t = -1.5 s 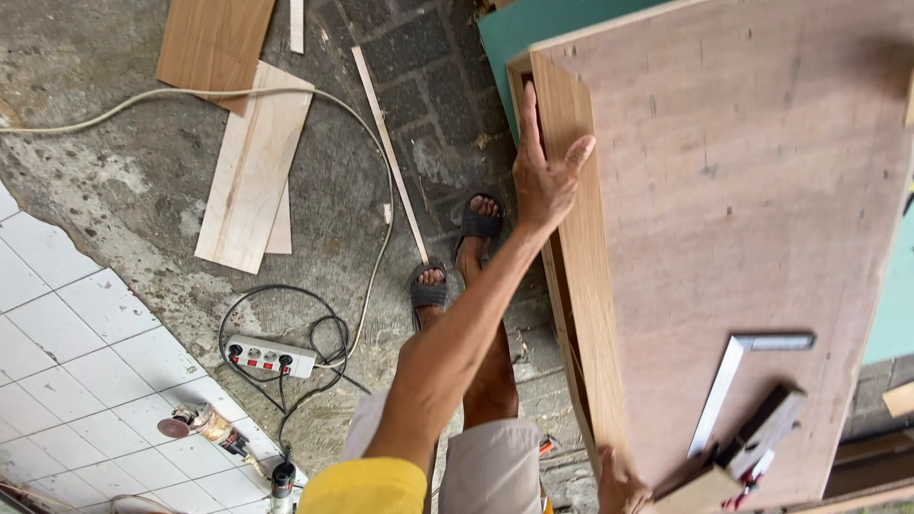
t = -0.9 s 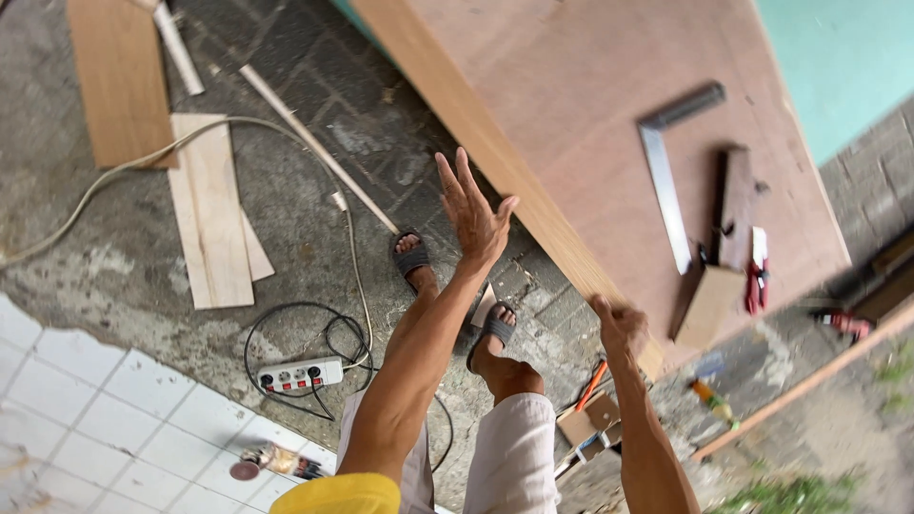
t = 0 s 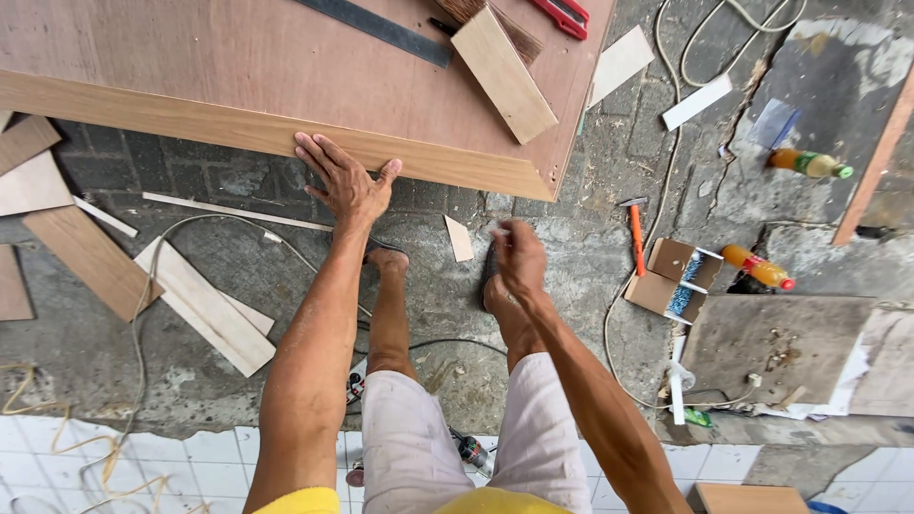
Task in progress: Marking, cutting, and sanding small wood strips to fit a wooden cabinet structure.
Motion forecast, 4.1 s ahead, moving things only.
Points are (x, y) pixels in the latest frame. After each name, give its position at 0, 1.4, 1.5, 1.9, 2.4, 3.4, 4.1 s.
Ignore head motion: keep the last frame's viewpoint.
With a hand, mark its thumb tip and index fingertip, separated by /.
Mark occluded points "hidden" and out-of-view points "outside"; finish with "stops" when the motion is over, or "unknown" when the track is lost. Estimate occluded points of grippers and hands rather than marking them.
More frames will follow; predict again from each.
mitered wood veneer strip: (214, 121) (250, 127) (246, 127) (259, 131) stops
sanding block: (504, 74) (504, 74) (504, 74) (504, 74) (504, 74) (569, 195) (557, 218)
right hand: (493, 232)/(501, 225) (518, 227)/(553, 178) (520, 227)/(556, 179) (573, 153)/(593, 132) (548, 173)/(587, 173) (569, 210)/(567, 170) (560, 247)/(560, 202)

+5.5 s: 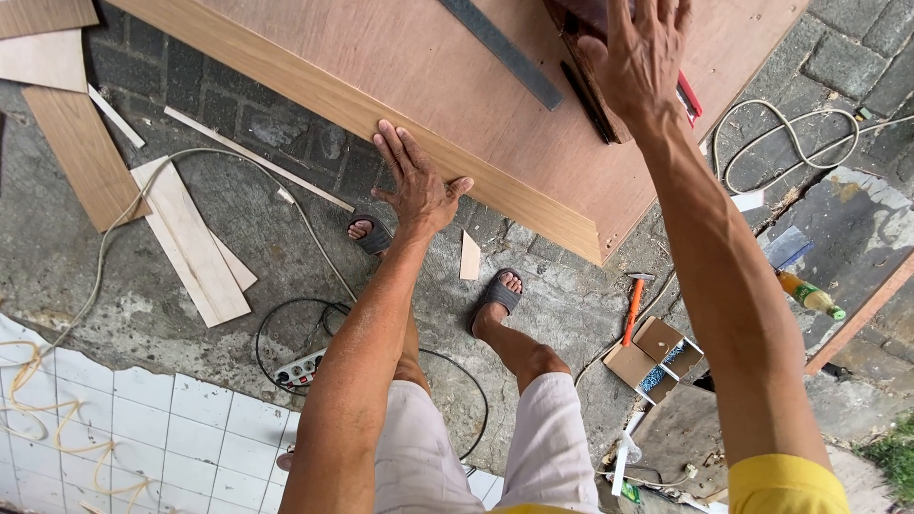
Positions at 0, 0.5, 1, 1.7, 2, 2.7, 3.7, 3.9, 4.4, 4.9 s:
mitered wood veneer strip: (328, 96) (347, 109) (357, 106) (356, 110) (360, 113) (345, 103) stops
black pen: (584, 101) (571, 115) (470, 124) (624, 232) (624, 220) (480, 184) outside outside outside (447, 125)
left hand: (478, 176)/(396, 132) (468, 183)/(399, 129) (468, 184)/(397, 131) (475, 181)/(393, 130) (476, 179)/(390, 132) (289, 81)/(247, 48) (149, 4)/outside (152, 5)/outside outside outside

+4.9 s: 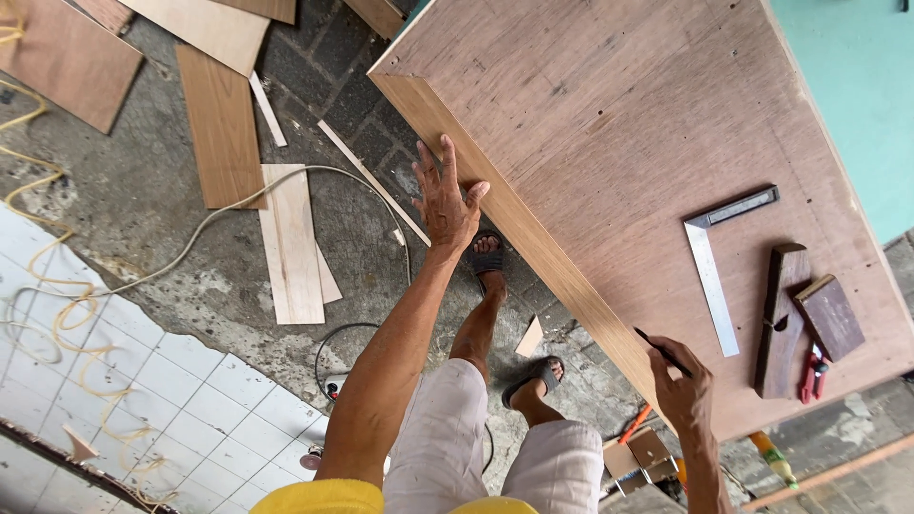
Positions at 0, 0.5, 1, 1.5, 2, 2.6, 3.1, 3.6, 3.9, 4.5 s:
black pen: (663, 353) (647, 356) (650, 352) (651, 351) (650, 351) (654, 360) outside outside (738, 506) (867, 352)
left hand: (486, 178)/(443, 136) (495, 181)/(447, 139) (599, 318)/(561, 266) (611, 335)/(568, 275) (607, 334)/(575, 276) (613, 338)/(576, 280) (605, 325)/(571, 277) (604, 315)/(593, 308) (624, 342)/(590, 296) (610, 341)/(583, 305)
right hand: (653, 350)/(649, 343) (627, 352)/(636, 369) (632, 351)/(642, 348) (633, 351)/(640, 356) (631, 356)/(637, 358) (642, 366)/(645, 369) outside unknown

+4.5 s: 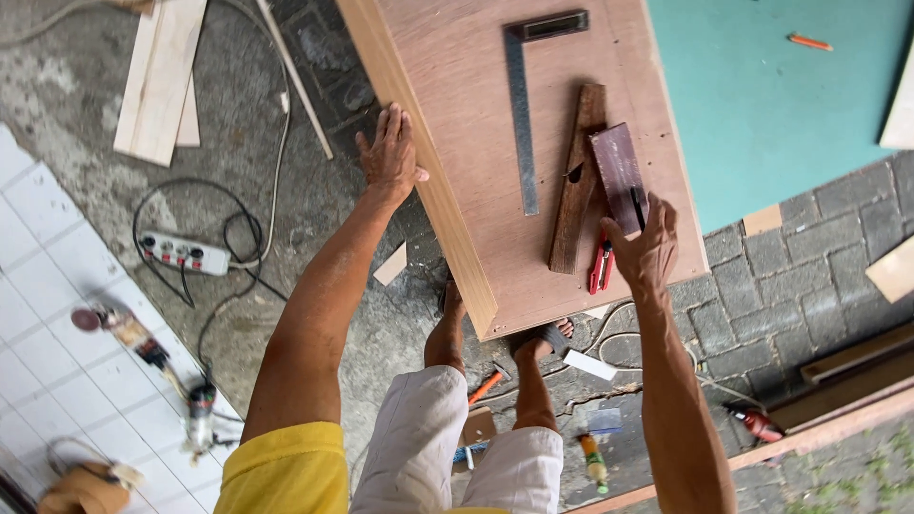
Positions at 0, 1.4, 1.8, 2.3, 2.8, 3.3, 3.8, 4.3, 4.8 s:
sanding block: (620, 177) (594, 106) (554, 93) stops
black pen: (638, 208) (603, 127) (604, 130) (792, 317) (791, 81) outside outside (864, 116) (805, 219)
wooden hand plane: (577, 177) (613, 16) (589, 58) stops
long square-ended veneer strip: outside outside outside outside outside outside outside outside (769, 294)
left hand: (426, 176)/(405, 116) (426, 180)/(406, 122) (425, 182)/(407, 125) (484, 158)/(464, 122) (702, 105)/(679, 116) (676, 113)/(675, 120) (698, 101)/(683, 118) (718, 154)/(713, 141) (570, 352)/(559, 347)
right hand: (606, 218)/(651, 196) (560, 143)/(596, 129) (565, 138)/(602, 124) (785, 310)/(780, 303) (787, 81)/(800, 65) outside outside (847, 142)/(841, 102) (798, 249)/(806, 228)

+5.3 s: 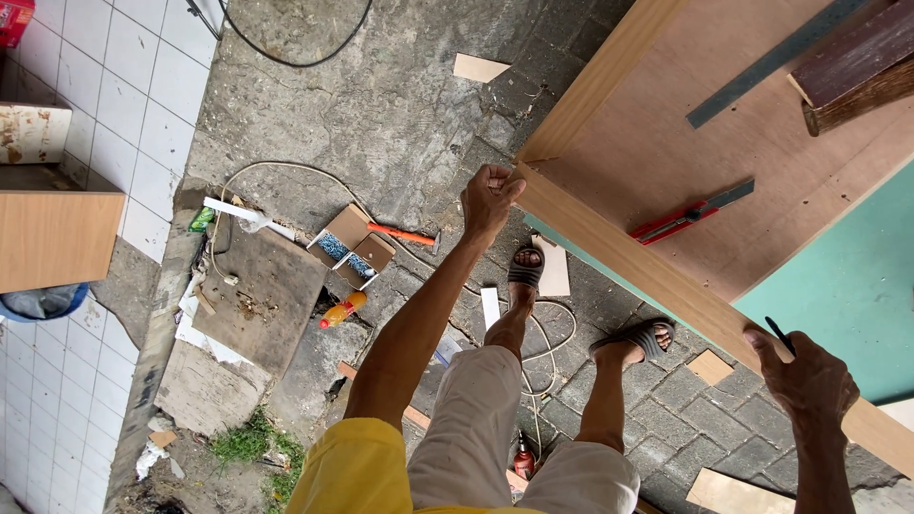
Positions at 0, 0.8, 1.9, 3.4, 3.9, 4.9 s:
black pen: (781, 338) (768, 328) (757, 315) (779, 348) (779, 344) (779, 358)
long square-ended veneer strip: (721, 323) (726, 324) (710, 322) (734, 360) (730, 358) (707, 335)
left hand: (524, 182)/(510, 175) (525, 166)/(510, 148) (527, 157)/(516, 152) (531, 155)/(520, 148) (531, 155)/(520, 148) (527, 156)/(509, 143)
right hand: (751, 330)/(781, 363) (736, 322)/(766, 356) (723, 315)/(755, 340) (760, 319)/(763, 313) (762, 317)/(762, 311) (739, 354)/(778, 334)

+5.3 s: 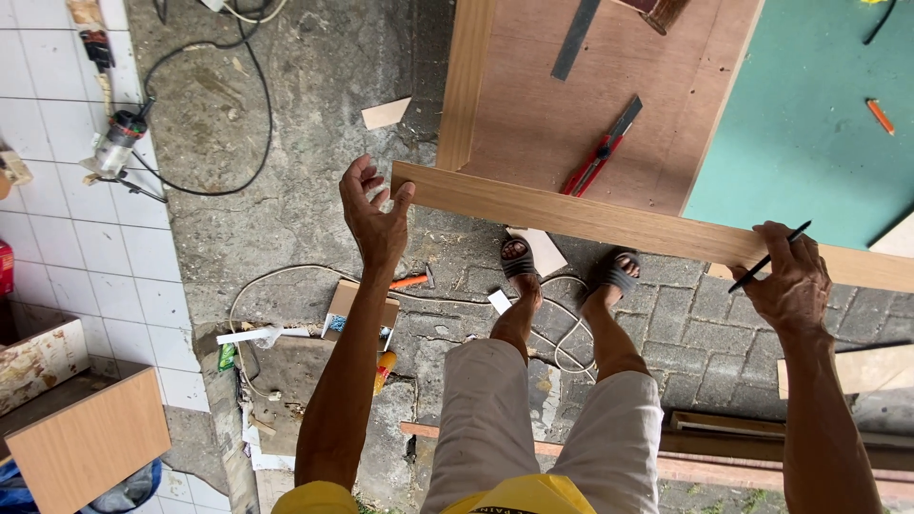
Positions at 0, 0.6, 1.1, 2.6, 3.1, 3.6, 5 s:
black pen: (770, 257) (774, 259) (834, 261) (641, 84) stops
metal try square: (577, 34) (577, 34) (577, 34) (577, 34) (577, 34) (577, 34) (640, 206)
red utility knife: (603, 150) (603, 150) (603, 150) (608, 147) (591, 47) (588, 12) (700, 331)
long square-ended veneer strip: (707, 241) (688, 242) (771, 243) (688, 207) (663, 186) (658, 169) (799, 143)
left hand: (410, 183)/(370, 157) (574, 256)/(587, 211) (572, 242)/(603, 205) (537, 228)/(552, 184) (524, 203)/(540, 160) (514, 187)/(528, 137) (612, 185)/(627, 188)
right hand: (738, 266)/(761, 230) (734, 271)/(763, 230) (794, 253)/(819, 222) (600, 133)/(631, 139) (566, 46)/(601, 34) (572, 26)/(601, 9) (699, 329)/(670, 303)

